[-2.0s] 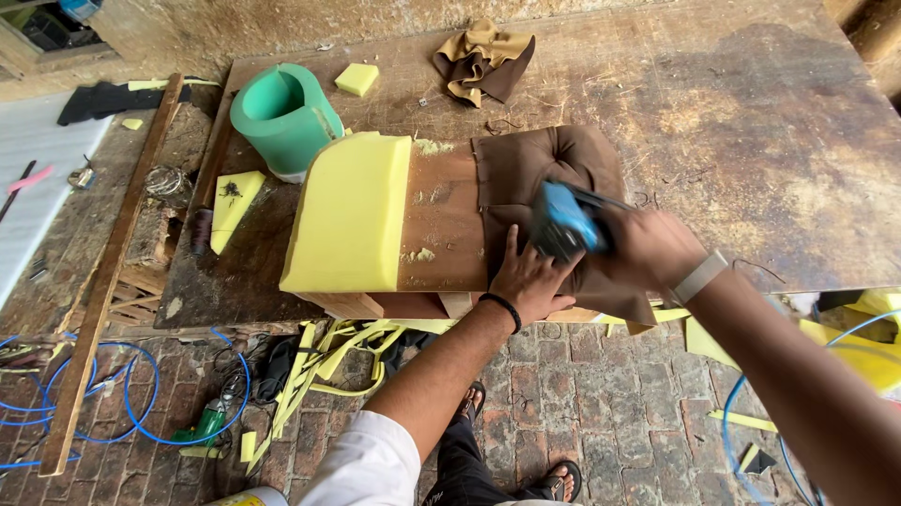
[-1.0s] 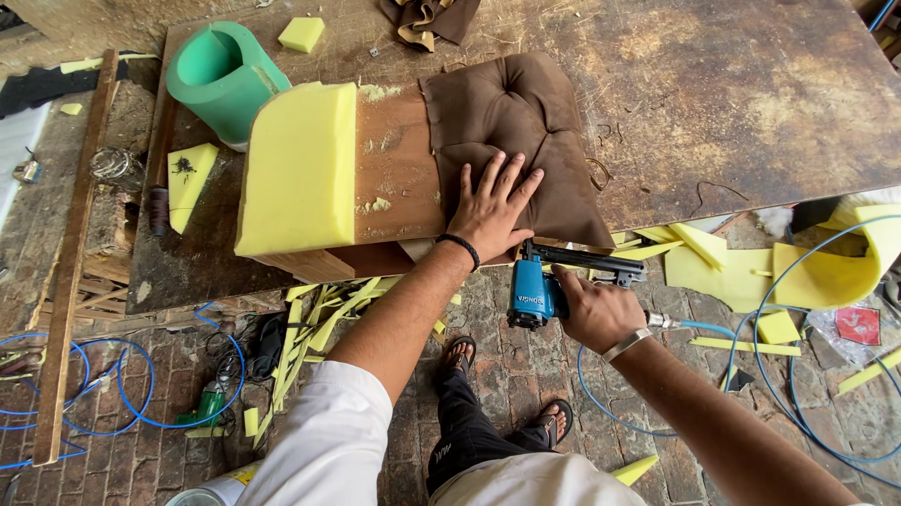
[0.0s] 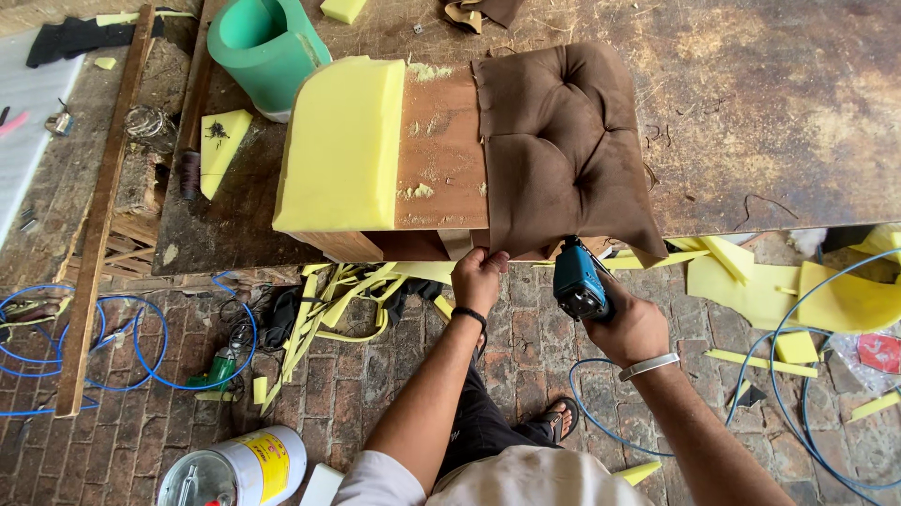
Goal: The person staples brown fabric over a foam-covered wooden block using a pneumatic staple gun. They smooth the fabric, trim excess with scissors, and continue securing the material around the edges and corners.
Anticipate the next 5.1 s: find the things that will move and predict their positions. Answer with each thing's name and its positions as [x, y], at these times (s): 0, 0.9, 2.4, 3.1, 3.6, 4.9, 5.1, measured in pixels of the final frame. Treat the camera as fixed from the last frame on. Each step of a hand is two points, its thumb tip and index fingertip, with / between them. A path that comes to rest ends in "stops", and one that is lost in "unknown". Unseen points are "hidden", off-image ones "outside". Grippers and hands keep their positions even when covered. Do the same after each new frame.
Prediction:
blue pneumatic staple gun: [583, 284] [530, 289] [558, 248] [542, 172] [732, 226] [724, 147] [724, 147]
brown tufted fabric cover: [560, 152] [568, 149] [570, 141] [556, 120] [556, 120] [560, 129] [556, 137]
left hand: [506, 251]/[503, 260] [508, 220]/[508, 218] [526, 185]/[549, 174] [491, 127]/[519, 93] [504, 130]/[513, 116] [603, 191]/[590, 143] [609, 203]/[606, 152]
right hand: [590, 310]/[597, 269] [558, 284]/[542, 309] [555, 269]/[568, 292] [549, 188]/[560, 209] [719, 242]/[725, 260] [586, 216]/[561, 222] [582, 225]/[590, 230]

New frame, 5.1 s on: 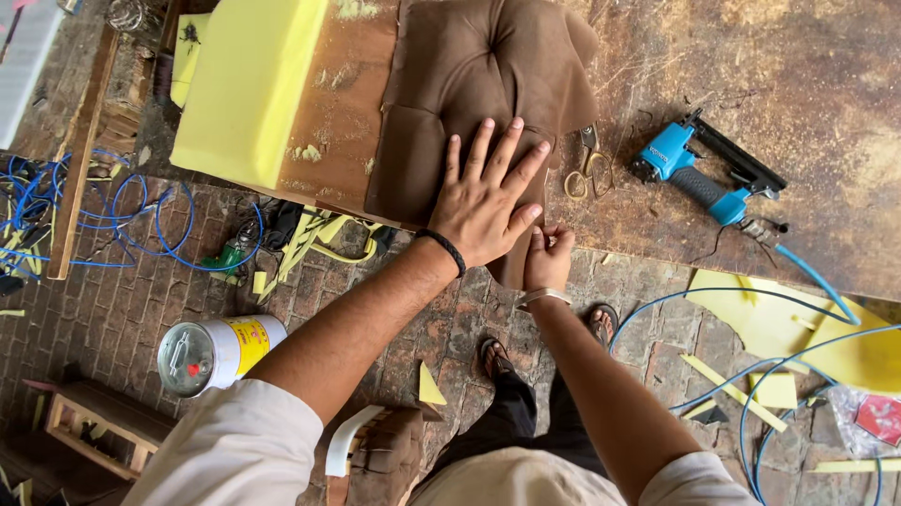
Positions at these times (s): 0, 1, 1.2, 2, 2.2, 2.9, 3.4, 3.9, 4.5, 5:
blue pneumatic staple gun: [704, 169] [682, 148] [677, 150] [558, 264] [572, 251] [576, 244] [585, 300] [502, 337] [467, 326] [534, 354]
brown tufted fabric cover: [476, 115] [466, 114] [460, 118] [456, 131] [460, 126] [457, 118] [479, 122] [488, 118] [481, 120] [493, 91]
left hand: [536, 208]/[543, 144] [493, 241]/[466, 246] [489, 243]/[454, 235] [486, 252]/[457, 241] [476, 285]/[459, 292] [462, 199]/[457, 163] [513, 255]/[548, 211] [516, 247]/[569, 229] [498, 238]/[554, 204] [552, 240]/[576, 210]
right hand: [536, 219]/[547, 226] [643, 180]/[676, 140] [636, 181]/[677, 134] [530, 274]/[525, 267] [538, 260]/[531, 254] [546, 250]/[542, 249] [558, 308]/[565, 295] [489, 332]/[503, 335] [465, 324]/[483, 311] [505, 342]/[516, 339]

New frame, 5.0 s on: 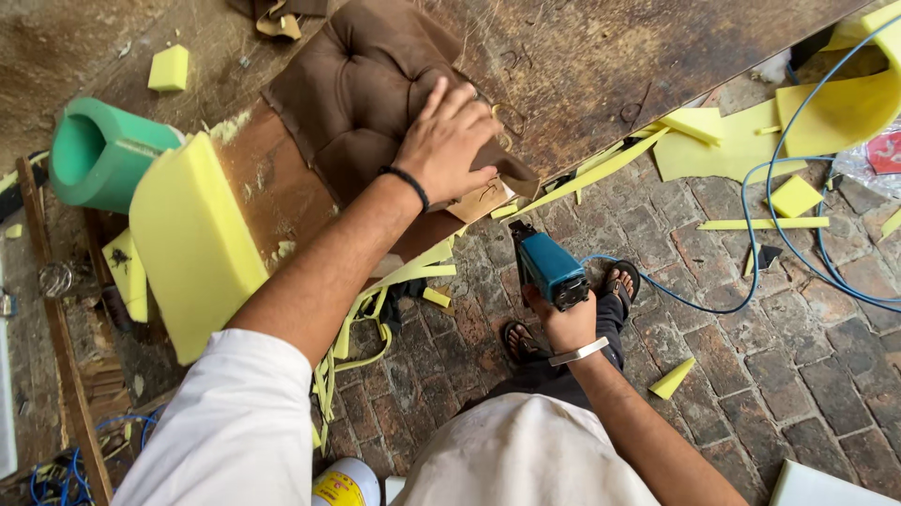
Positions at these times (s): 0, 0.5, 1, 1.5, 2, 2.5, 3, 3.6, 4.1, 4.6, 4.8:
blue pneumatic staple gun: [549, 267] [566, 248] [524, 243] [535, 248] [519, 251] [549, 253] [535, 244] [519, 243] [506, 252] [564, 109] [584, 61]
brown tufted fabric cover: [369, 105] [379, 95] [383, 97] [386, 99] [384, 102] [384, 119] [379, 119] [382, 119] [382, 119] [371, 108] [366, 105]
left hand: [495, 174]/[495, 137] [476, 190]/[474, 186] [471, 187]/[466, 183] [485, 177]/[476, 180] [485, 174]/[474, 180] [488, 223]/[471, 212] [476, 204]/[464, 220] [471, 208]/[459, 219] [463, 244]/[455, 252] [473, 134]/[445, 93] [496, 139]/[447, 91]
right hand: [527, 289]/[535, 282] [543, 265]/[541, 243] [503, 262]/[500, 242] [508, 267]/[506, 241] [490, 265]/[493, 241] [526, 264]/[522, 250] [514, 262]/[506, 246] [496, 256]/[496, 242] [486, 269]/[487, 256] [571, 151]/[586, 98] [591, 96]/[569, 46]

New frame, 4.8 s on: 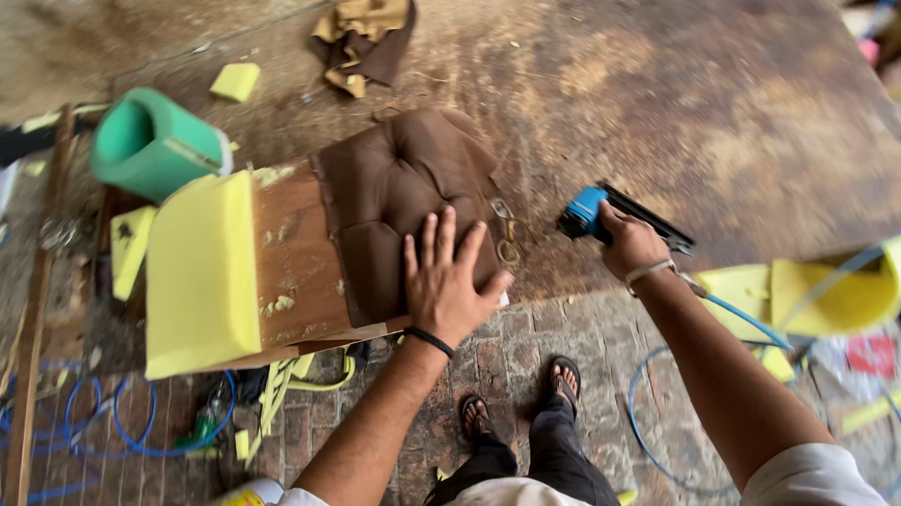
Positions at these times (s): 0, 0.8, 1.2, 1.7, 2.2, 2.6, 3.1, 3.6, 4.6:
blue pneumatic staple gun: [608, 218] [580, 209] stops
wooden block with yellow foam: [303, 253] [249, 267] [248, 273] [238, 275] [250, 298] [306, 142] [285, 147] [287, 156] [290, 157]
brown tufted fabric cover: [405, 204] [346, 310] [342, 318] [343, 325] [363, 359] [397, 238] [359, 240] [338, 232] [344, 230]
left hand: [510, 276]/[480, 221] [354, 432]/[349, 379] [280, 406]/[257, 412] [294, 419]/[265, 434] [295, 451]/[297, 444] [305, 315]/[330, 293] [261, 254]/[284, 234] [257, 242]/[258, 212] [417, 316]/[380, 272]
right hand: [607, 244]/[599, 196] [381, 199]/[392, 211] [375, 228]/[368, 252] [347, 226]/[339, 237] [365, 238]/[365, 265] [422, 126]/[417, 130] [378, 210]/[373, 183] [355, 305]/[374, 294] [500, 283]/[496, 277]

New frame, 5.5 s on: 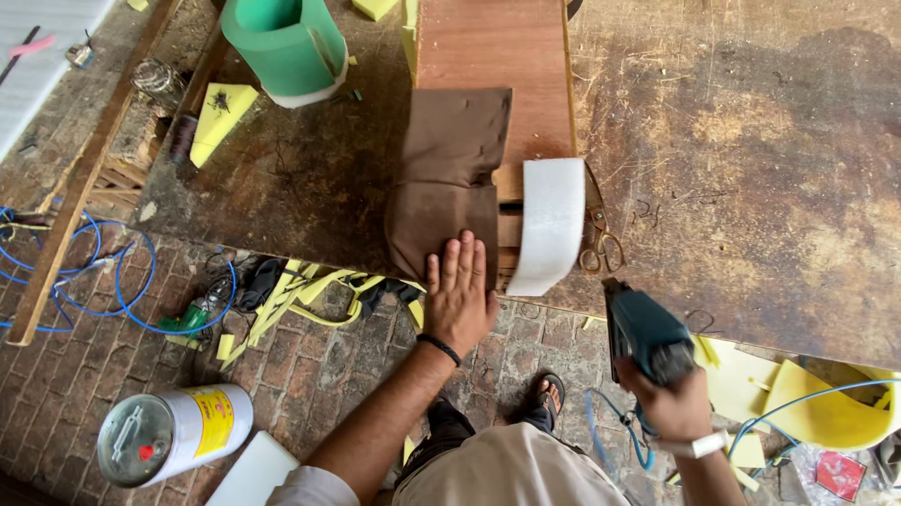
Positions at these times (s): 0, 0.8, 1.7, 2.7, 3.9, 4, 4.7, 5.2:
blue pneumatic staple gun: [648, 340] [527, 295] [499, 118] [512, 138] [512, 138] [512, 138] [512, 138] [502, 113]
brown tufted fabric cover: [448, 183] [469, 190] [460, 214] [462, 209] [467, 219] [470, 218] [476, 214] [476, 213]
left hand: [491, 290]/[473, 240] [489, 302]/[494, 262] [411, 261]/[436, 240] [458, 262]/[453, 243] [449, 257]/[430, 221] [456, 254]/[428, 191] [493, 245]/[432, 163] [493, 241]/[433, 164]
right hand: [623, 363]/[627, 365] [519, 330]/[537, 322] [493, 157]/[485, 107] [469, 272]/[495, 239] [511, 257]/[529, 256] [509, 255]/[530, 256] [513, 248]/[528, 244] [525, 156]/[545, 108]

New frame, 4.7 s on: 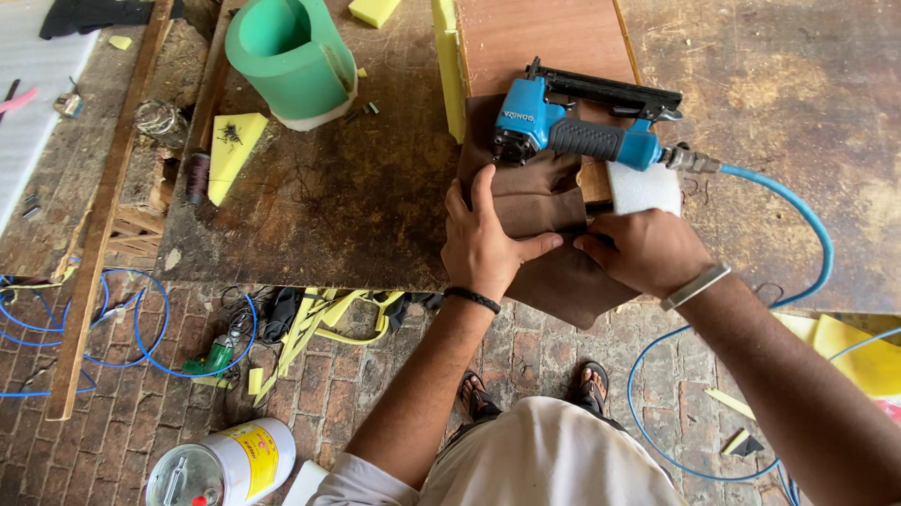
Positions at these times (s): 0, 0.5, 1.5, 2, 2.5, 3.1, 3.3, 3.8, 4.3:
blue pneumatic staple gun: [577, 124] [557, 101] [606, 292] [696, 301] [689, 226] [718, 264] stops
brown tufted fabric cover: [538, 211] [539, 210] [532, 195] [528, 198] [495, 191] [526, 201] [524, 202] [528, 209] [522, 202]
left hand: [561, 241]/[487, 164] [559, 237]/[487, 164] [561, 235]/[487, 163] [539, 227]/[473, 164] [476, 286]/[471, 265] [519, 283]/[516, 283] [520, 278]/[516, 283] [522, 278]/[519, 282] [515, 308]/[520, 258]
right hand: [583, 241]/[596, 235] [585, 143]/[599, 90] [592, 331]/[607, 318] [664, 321]/[677, 314] [662, 242]/[680, 199] [532, 311]/[558, 281] [558, 281]/[571, 279] [541, 312]/[550, 291] [561, 294]/[546, 273]

